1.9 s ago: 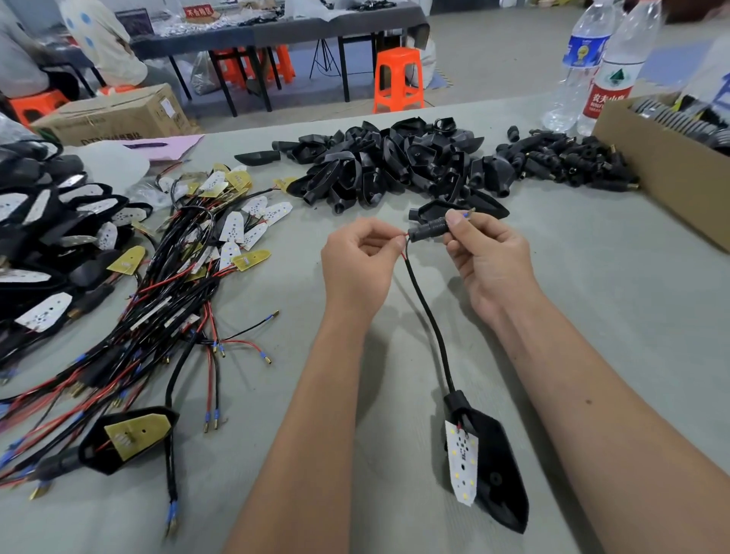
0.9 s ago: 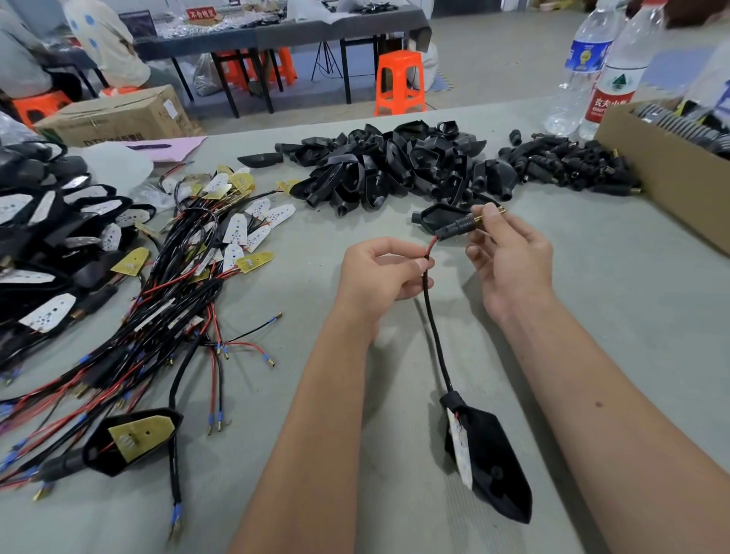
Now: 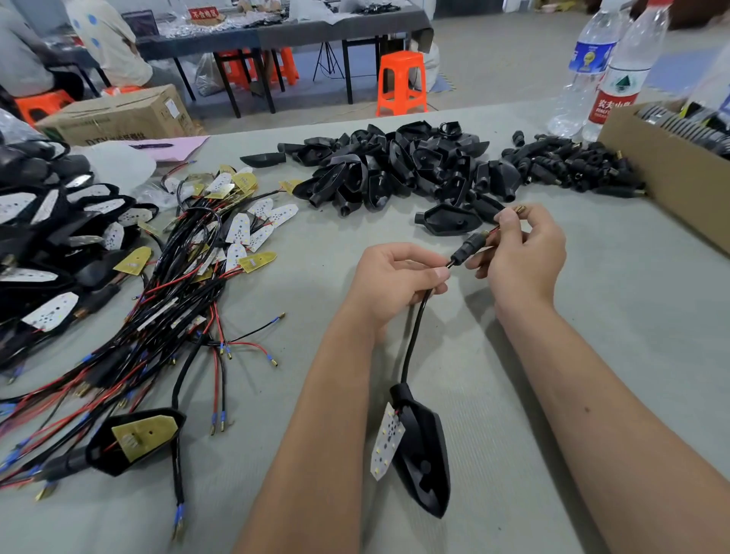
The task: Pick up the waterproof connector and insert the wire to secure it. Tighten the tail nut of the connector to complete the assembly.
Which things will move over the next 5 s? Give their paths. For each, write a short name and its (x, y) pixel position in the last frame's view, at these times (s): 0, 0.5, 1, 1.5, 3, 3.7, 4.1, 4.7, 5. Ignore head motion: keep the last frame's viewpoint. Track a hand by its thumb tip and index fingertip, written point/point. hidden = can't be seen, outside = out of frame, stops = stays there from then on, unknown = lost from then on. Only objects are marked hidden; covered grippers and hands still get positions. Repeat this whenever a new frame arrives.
black mirror housing with LED board and cable: (417, 450) (395, 429) (396, 425) (396, 413) (392, 326) (387, 297) (387, 293) (379, 289) (386, 286)
black cylindrical waterproof connector: (469, 248) (459, 247) (440, 240) (454, 253) (444, 268) (434, 249) (431, 254) (420, 250) (412, 257)
left hand: (444, 280)/(442, 272) (438, 270)/(431, 253) (422, 264)/(416, 246) (451, 269)/(450, 263) (432, 298)/(422, 267) (412, 273)/(406, 256) (401, 274)/(401, 268) (384, 266)/(401, 269) (386, 260)/(392, 262)
right hand: (514, 215)/(500, 224) (489, 214)/(481, 219) (472, 221)/(471, 215) (509, 216)/(506, 212) (510, 214)/(507, 214) (463, 219)/(464, 218) (459, 215)/(467, 218) (436, 239)/(438, 229) (421, 247)/(423, 235)

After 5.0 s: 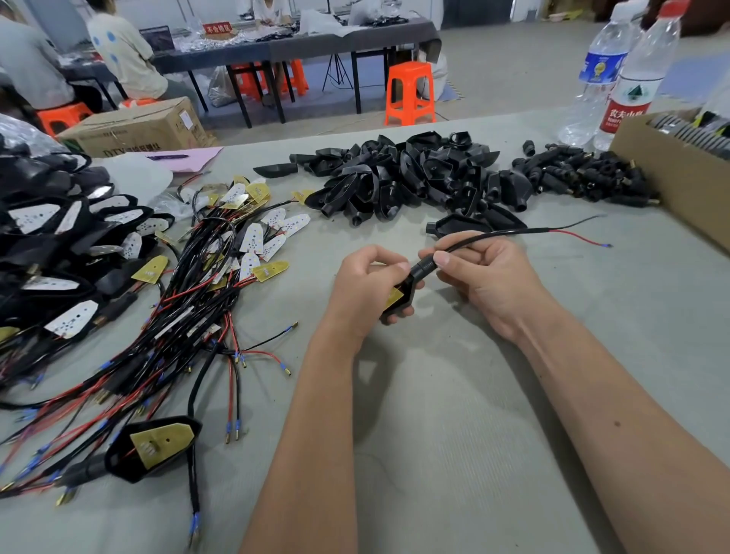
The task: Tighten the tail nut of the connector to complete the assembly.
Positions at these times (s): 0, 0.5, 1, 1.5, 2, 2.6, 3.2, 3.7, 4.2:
black mirror housing with LED board and cable: (398, 296) (397, 268) (400, 257) (396, 265) (404, 274) (406, 272) (389, 263) (385, 254) (382, 260)
black cylindrical waterproof connector: (424, 267) (445, 250) (445, 247) (441, 251) (447, 254) (447, 251) (432, 252) (431, 246) (423, 250)
left hand: (399, 270)/(405, 272) (397, 286)/(391, 257) (382, 261)/(380, 262) (393, 274)/(389, 264) (407, 289)/(395, 273) (400, 283)/(396, 276) (377, 246)/(379, 259) (375, 238)/(375, 252) (376, 247)/(378, 264)
right hand: (433, 257)/(435, 246) (459, 243)/(457, 239) (470, 235)/(471, 237) (468, 236)/(465, 238) (473, 235)/(470, 236) (472, 231)/(472, 227) (455, 242)/(456, 236) (453, 235)/(451, 236) (449, 243)/(452, 235)

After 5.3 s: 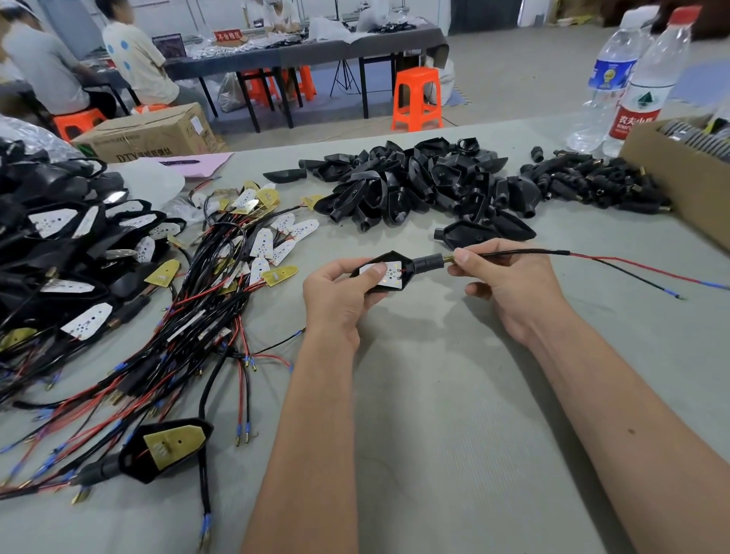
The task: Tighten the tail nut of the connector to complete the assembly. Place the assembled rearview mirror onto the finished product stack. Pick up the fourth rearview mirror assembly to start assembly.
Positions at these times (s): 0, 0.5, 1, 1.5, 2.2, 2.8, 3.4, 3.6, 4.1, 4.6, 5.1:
black mirror housing with LED board and cable: (387, 273) (384, 264) (354, 242) (138, 215) hidden hidden hidden hidden hidden hidden hidden
black cylindrical waterproof connector: (429, 263) (425, 253) (394, 270) hidden hidden hidden hidden hidden hidden hidden hidden
LED board with black cable: hidden hidden hidden hidden hidden hidden hidden hidden (434, 245) (514, 259) (510, 262)
left hand: (384, 273)/(378, 267) (381, 262)/(371, 260) (335, 221)/(358, 243) (90, 314)/(117, 323) (179, 292)/(181, 295) (202, 319)/(204, 298) (210, 307)/(217, 308) (223, 291)/(229, 295) (403, 260)/(405, 290) (445, 274)/(441, 312) (434, 283)/(427, 318)
right hand: (453, 253)/(459, 254) (458, 240)/(459, 268) (389, 285)/(394, 279) (113, 254)/(127, 271) (197, 278)/(192, 282) (224, 303)/(253, 301) (243, 292)/(252, 303) (243, 291)/(247, 294) (467, 215)/(464, 231) (537, 240)/(535, 250) (534, 241)/(531, 251)

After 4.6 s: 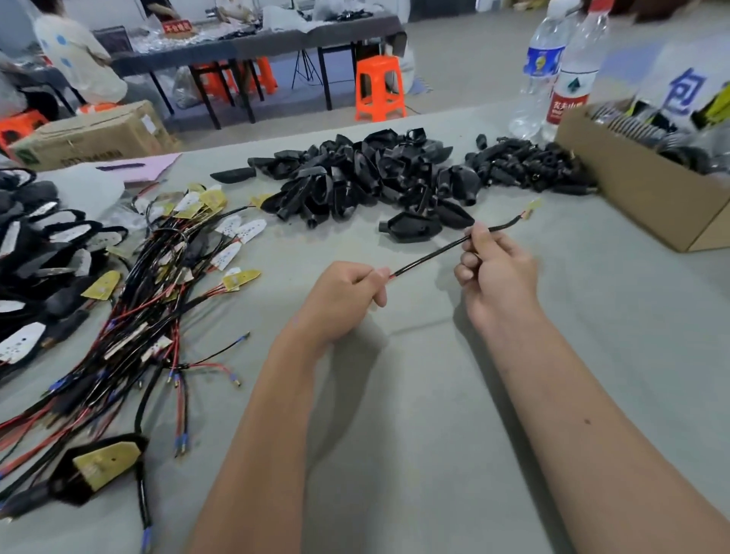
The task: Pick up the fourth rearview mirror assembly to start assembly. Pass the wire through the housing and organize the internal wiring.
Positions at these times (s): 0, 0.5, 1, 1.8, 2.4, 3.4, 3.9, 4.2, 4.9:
LED board with black cable: (447, 248) (443, 251) (482, 236) (483, 232) (469, 236) (446, 235) (452, 255) (373, 247) (432, 255)
black plastic mirror housing: (412, 226) (412, 226) (412, 226) (367, 263) (375, 264) (382, 258) (412, 251) (432, 242) (387, 257)
left hand: (383, 267)/(379, 305) (374, 277)/(366, 312) (376, 239)/(380, 208) (348, 287)/(346, 271) (359, 287)/(352, 274) (344, 269)/(338, 266) (322, 273)/(317, 271) (286, 263)/(285, 266) (364, 273)/(363, 264)
right hand: (470, 228)/(467, 238) (467, 229)/(464, 239) (440, 242)/(437, 246) (412, 260)/(416, 257) (406, 260)/(414, 259) (378, 253)/(408, 225) (397, 252)/(406, 238) (425, 236)/(432, 231) (374, 262)/(377, 253)

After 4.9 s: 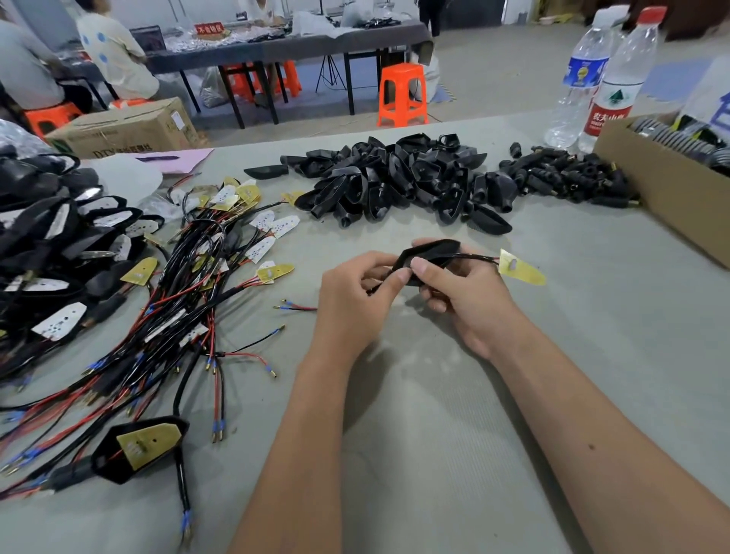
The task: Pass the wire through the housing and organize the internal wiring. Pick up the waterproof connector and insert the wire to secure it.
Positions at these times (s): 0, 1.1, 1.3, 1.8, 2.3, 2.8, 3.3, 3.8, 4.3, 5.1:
LED board with black cable: (473, 258) (382, 286) (390, 289) (390, 282) (441, 257) (413, 270) (408, 270) (376, 287) (421, 309) (437, 310)
black plastic mirror housing: (427, 258) (423, 267) (433, 272) (438, 265) (451, 256) (489, 246) (501, 245) (476, 272) (500, 337) (512, 358)
left hand: (403, 272)/(401, 263) (402, 287)/(402, 271) (414, 292)/(413, 277) (410, 284)/(407, 269) (404, 272)/(398, 265) (354, 274)/(369, 281) (350, 267)/(341, 290) (282, 230)/(285, 228) (415, 208)/(421, 213) (452, 212)/(468, 217)
right hand: (414, 263)/(415, 253) (428, 264)/(440, 265) (433, 265)/(447, 265) (443, 258)/(471, 242) (453, 255)/(450, 254) (503, 232)/(487, 243) (497, 234)/(500, 240) (468, 261)/(482, 268) (478, 289)/(535, 321) (546, 197)/(556, 184)

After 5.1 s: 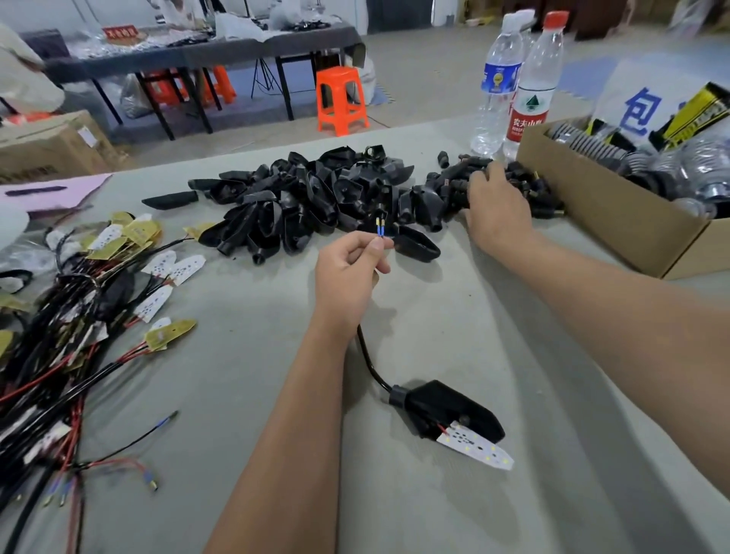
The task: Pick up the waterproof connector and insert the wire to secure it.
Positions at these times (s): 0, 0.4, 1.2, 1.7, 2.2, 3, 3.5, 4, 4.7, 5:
LED board with black cable: (366, 356) (366, 357) (298, 425) (296, 435) (300, 427) (313, 425) (326, 423) (335, 402) (323, 407) (335, 405)
black plastic mirror housing: (448, 412) (453, 415) (384, 512) (382, 524) (383, 520) (382, 540) (387, 552) (384, 547) stops
black cylindrical waterproof connector: hidden hidden (365, 272) (376, 274) (373, 277) (358, 280) (367, 286) (407, 260) (367, 279) (374, 274)
left hand: (372, 242)/(390, 246) (372, 246)/(388, 246) (326, 284)/(329, 290) (343, 299)/(345, 305) (333, 291)/(333, 296) (329, 278)/(331, 286) (315, 269)/(322, 274) (350, 292)/(342, 290) (323, 278)/(327, 263) (320, 286)/(306, 259)
right hand: (474, 211)/(483, 197) (474, 191)/(492, 193) (378, 261)/(363, 263) (390, 256)/(365, 265) (387, 257)/(365, 263) (368, 266)/(356, 269) (338, 297)/(343, 280) (399, 249)/(383, 259) (347, 288)/(355, 263) (375, 269)/(377, 252)

